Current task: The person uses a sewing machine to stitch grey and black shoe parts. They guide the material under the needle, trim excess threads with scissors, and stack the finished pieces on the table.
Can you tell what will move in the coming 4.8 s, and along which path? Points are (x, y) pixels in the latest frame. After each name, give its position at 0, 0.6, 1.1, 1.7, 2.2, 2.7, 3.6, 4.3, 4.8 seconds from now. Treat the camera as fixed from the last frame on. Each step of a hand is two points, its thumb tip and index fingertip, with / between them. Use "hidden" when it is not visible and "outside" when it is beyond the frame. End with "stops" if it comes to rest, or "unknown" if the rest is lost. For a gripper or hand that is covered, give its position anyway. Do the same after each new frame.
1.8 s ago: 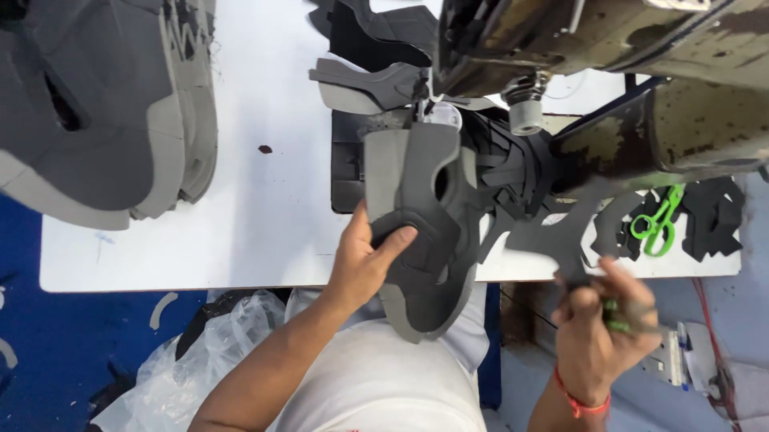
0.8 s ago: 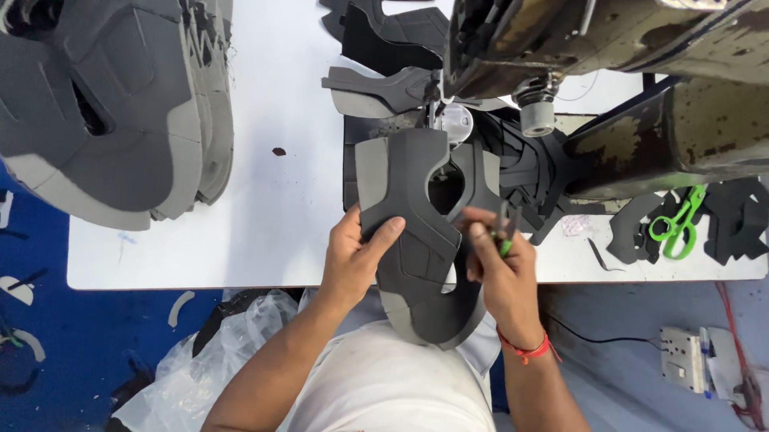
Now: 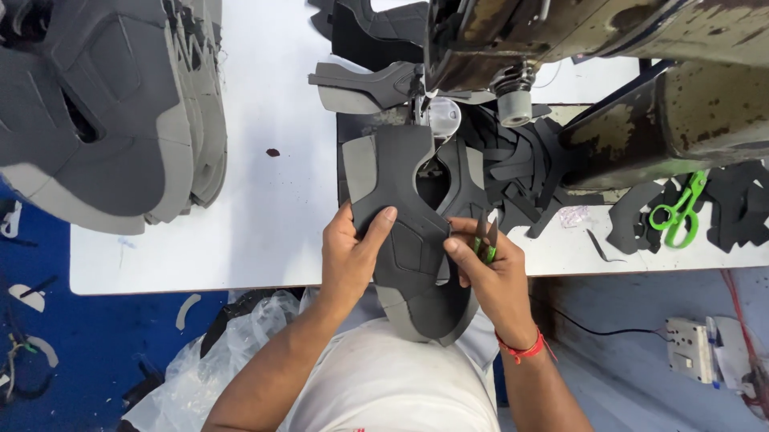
grey and black shoe upper: (417, 230) (419, 232) (420, 230) (429, 231) (444, 243) (436, 238) (425, 212) (427, 209) (421, 193)
green thread snips: (487, 240) (486, 239) (494, 240) (493, 247) (503, 278) (501, 273) (494, 236) (497, 214) (492, 180)
black Y-shaped overlay piece: (399, 198) (401, 200) (399, 195) (412, 203) (436, 227) (428, 221) (424, 180) (425, 166) (419, 145)
left hand: (390, 212)/(391, 200) (400, 216)/(396, 198) (398, 215)/(393, 201) (411, 232)/(404, 212) (420, 226)/(415, 202) (412, 196)/(398, 161) (413, 135)/(407, 133) (405, 164)/(390, 145) (395, 141)/(394, 125)
right hand: (450, 242)/(448, 225) (447, 241)/(449, 225) (464, 235)/(452, 225) (449, 243)/(454, 235) (467, 268)/(475, 257) (461, 264)/(468, 254) (455, 231)/(460, 228) (455, 213)/(459, 210) (450, 182)/(455, 184)

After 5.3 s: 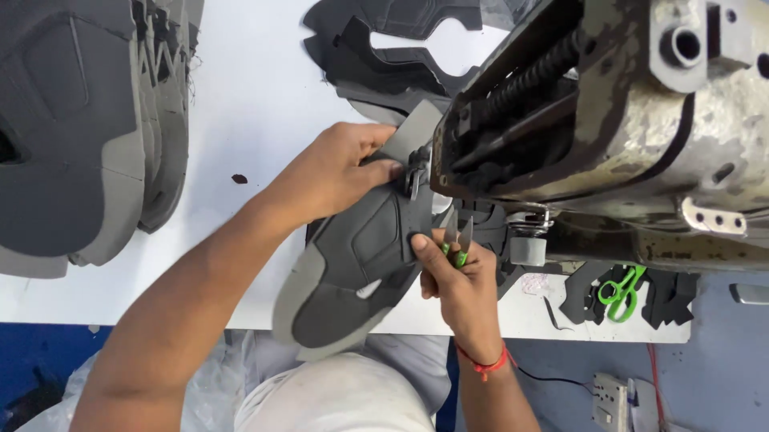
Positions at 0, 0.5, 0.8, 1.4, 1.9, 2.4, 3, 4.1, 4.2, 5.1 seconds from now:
grey and black shoe upper: (367, 240) (372, 252) (352, 254) (361, 240) (355, 221) (406, 241) (406, 228) (394, 254) stops
grey and black shoe upper: (384, 90) (384, 90) (384, 90) (384, 90) (384, 90) (384, 90) (384, 90) (256, 17) (188, 54) outside
green thread snips: (457, 242) (455, 243) (452, 240) (448, 241) (451, 229) (504, 302) (520, 338) (555, 289) (579, 306) (351, 277)
black Y-shaped overlay piece: (411, 192) (412, 198) (403, 202) (411, 195) (414, 162) (379, 153) (356, 157) (338, 186) (338, 186) (368, 234)
left hand: (401, 172)/(401, 166) (411, 220)/(393, 179) (403, 218)/(386, 177) (405, 218)/(396, 165) (398, 198)/(406, 135) (397, 185)/(368, 151) (389, 203)/(358, 172) (245, 45)/(273, 52) (201, 83)/(206, 54) (211, 96)/(201, 31)
right hand: (418, 238)/(421, 259) (418, 237)/(408, 248) (422, 236)/(409, 249) (417, 236)/(407, 246) (418, 211)/(404, 230) (478, 292)/(480, 269) (480, 305)/(503, 285) (527, 268)/(563, 237) (587, 297)/(587, 269) (286, 280)/(339, 245)

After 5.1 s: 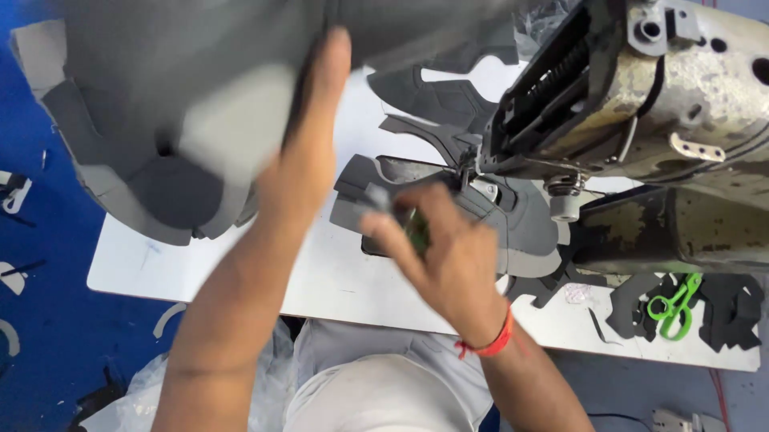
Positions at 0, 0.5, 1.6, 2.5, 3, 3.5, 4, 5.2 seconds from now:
grey and black shoe upper: (469, 210) (454, 225) (450, 203) (443, 202) (451, 202) (451, 205) (426, 196) (426, 150)
green thread snips: (415, 228) (505, 279) (521, 217) (525, 216) (522, 218) (513, 230) (521, 226) (504, 286)
black Y-shaped overlay piece: (418, 219) (426, 241) (463, 228) (460, 216) (457, 216) (438, 197) (421, 179) (418, 147)
left hand: (342, 83)/(337, 47) (446, 227)/(437, 211) (469, 206)/(446, 153) (447, 200)/(440, 172) (445, 205)/(443, 165) (450, 193)/(465, 147) (458, 228)/(433, 230) (437, 175)/(441, 187)
right hand: (366, 226)/(406, 204) (478, 269)/(495, 224) (493, 212)/(493, 205) (493, 201)/(495, 214) (487, 204)/(485, 209) (485, 215)/(496, 209) (495, 213)/(497, 204) (486, 274)/(480, 266)

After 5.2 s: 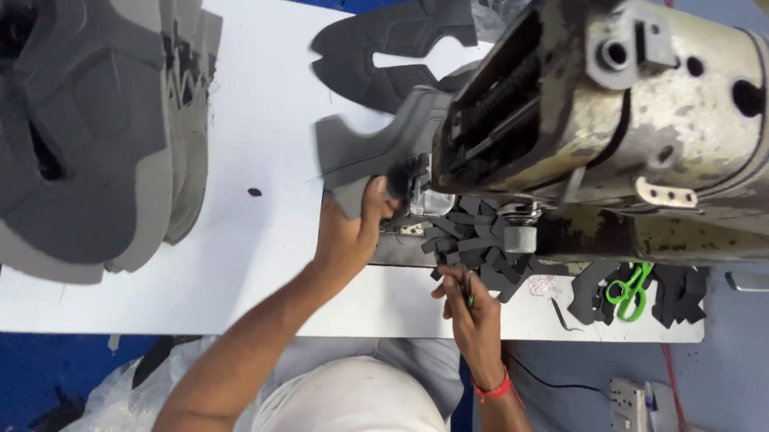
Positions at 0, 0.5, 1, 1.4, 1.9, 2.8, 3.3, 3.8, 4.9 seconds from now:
grey and black shoe upper: (379, 150) (371, 159) (370, 164) (370, 164) (370, 164) (370, 164) (370, 164) (385, 151) (376, 178)
grey and black shoe upper: (70, 150) (70, 150) (70, 150) (70, 150) (70, 150) (70, 150) (70, 150) (70, 150) (15, 133)
green thread snips: (469, 292) (534, 221) (529, 206) hidden hidden (480, 316) (467, 323) (452, 331) (452, 331)
black Y-shaped overlay piece: (367, 150) (360, 159) (365, 159) (365, 159) (365, 159) (365, 159) (365, 159) (384, 138) (378, 147)
black Y-shaped overlay piece: hidden hidden hidden hidden hidden (397, 297) (395, 305) (388, 324) (396, 312)
left hand: (386, 186)/(393, 196) (377, 188)/(390, 219) (392, 256)/(393, 265) (389, 300)/(386, 295) (390, 294)/(385, 292) (393, 283)/(389, 298) (396, 290)/(393, 291) (369, 145)/(376, 147) (14, 163)/outside
right hand: (450, 281)/(443, 271) (537, 218)/(542, 203) (534, 217)/(534, 198) (532, 217)/(534, 202) (538, 217)/(537, 209) (437, 313)/(444, 293) (430, 325)/(426, 310) (418, 335)/(413, 324) (422, 333)/(418, 322)

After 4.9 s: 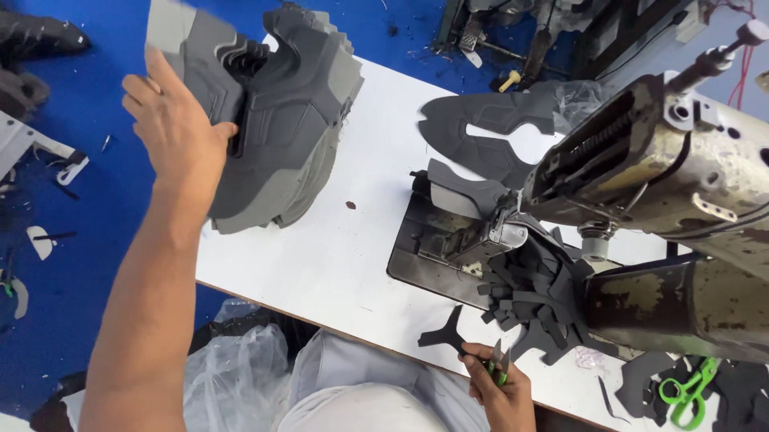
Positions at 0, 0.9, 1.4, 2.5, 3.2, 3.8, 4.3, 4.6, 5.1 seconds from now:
grey and black shoe upper: (246, 114) (329, 209) (502, 329) (482, 318) (462, 311) (464, 314) (467, 315) (465, 316) (477, 327)
green thread snips: (499, 364) (459, 366) hidden (543, 354) (530, 339) (536, 341) (532, 346) (554, 349) (582, 365)
black Y-shaped overlay piece: (448, 334) (415, 340) hidden (500, 289) (464, 276) (467, 277) (466, 281) (463, 277) (456, 274)
left hand: (236, 132)/(155, 61) (285, 217)/(289, 166) (462, 305)/(464, 268) (495, 324)/(487, 273) (453, 282)/(453, 274) (460, 285)/(459, 277) (475, 309)/(471, 294) (473, 306)/(468, 292) (467, 302)/(465, 289)
right hand: (470, 358)/(466, 349) (438, 361)/(430, 353) (564, 372)/(560, 380) (509, 328)/(519, 315) (506, 329)/(503, 305) (493, 328)/(499, 315) (490, 328)/(499, 318) (516, 331)/(516, 323) (544, 348)/(557, 327)

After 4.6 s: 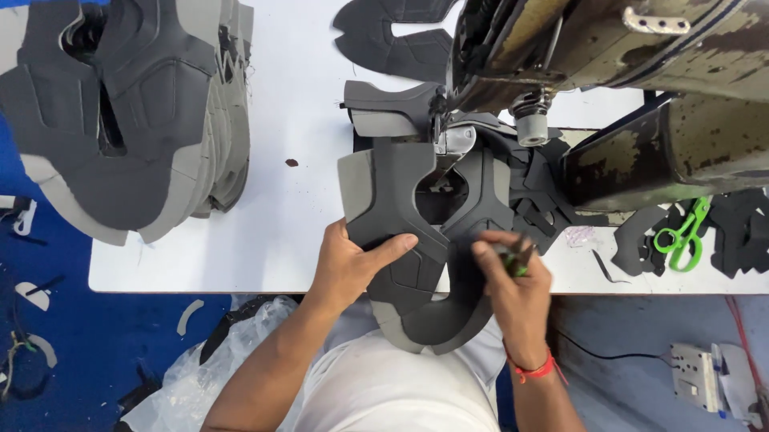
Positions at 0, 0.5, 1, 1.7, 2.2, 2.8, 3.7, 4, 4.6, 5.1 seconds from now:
grey and black shoe upper: (429, 246) (447, 252) (448, 250) (451, 253) (451, 251) (431, 247) (434, 247) (452, 247) (450, 257) (442, 255)
green thread snips: (518, 256) (550, 263) (555, 272) (557, 273) (556, 271) (499, 260) (490, 265) (506, 285) (506, 292) (495, 285)
black Y-shaped overlay piece: (395, 214) (389, 212) (386, 209) (389, 215) (390, 214) (408, 220) (418, 224) (427, 227) (433, 229) (424, 228)
left hand: (413, 242)/(407, 227) (407, 238)/(405, 224) (405, 233)/(400, 219) (409, 239)/(403, 228) (410, 239)/(404, 227) (424, 244)/(421, 232) (419, 245)/(417, 232) (427, 220)/(426, 178) (427, 220)/(413, 216) (414, 213)/(405, 214)
right hand: (474, 249)/(474, 241) (507, 258)/(518, 230) (512, 264)/(530, 240) (518, 264)/(531, 238) (518, 263)/(529, 240) (470, 250)/(456, 236) (450, 260)/(450, 252) (464, 270)/(473, 258) (466, 279)/(475, 266) (456, 276)/(464, 263)

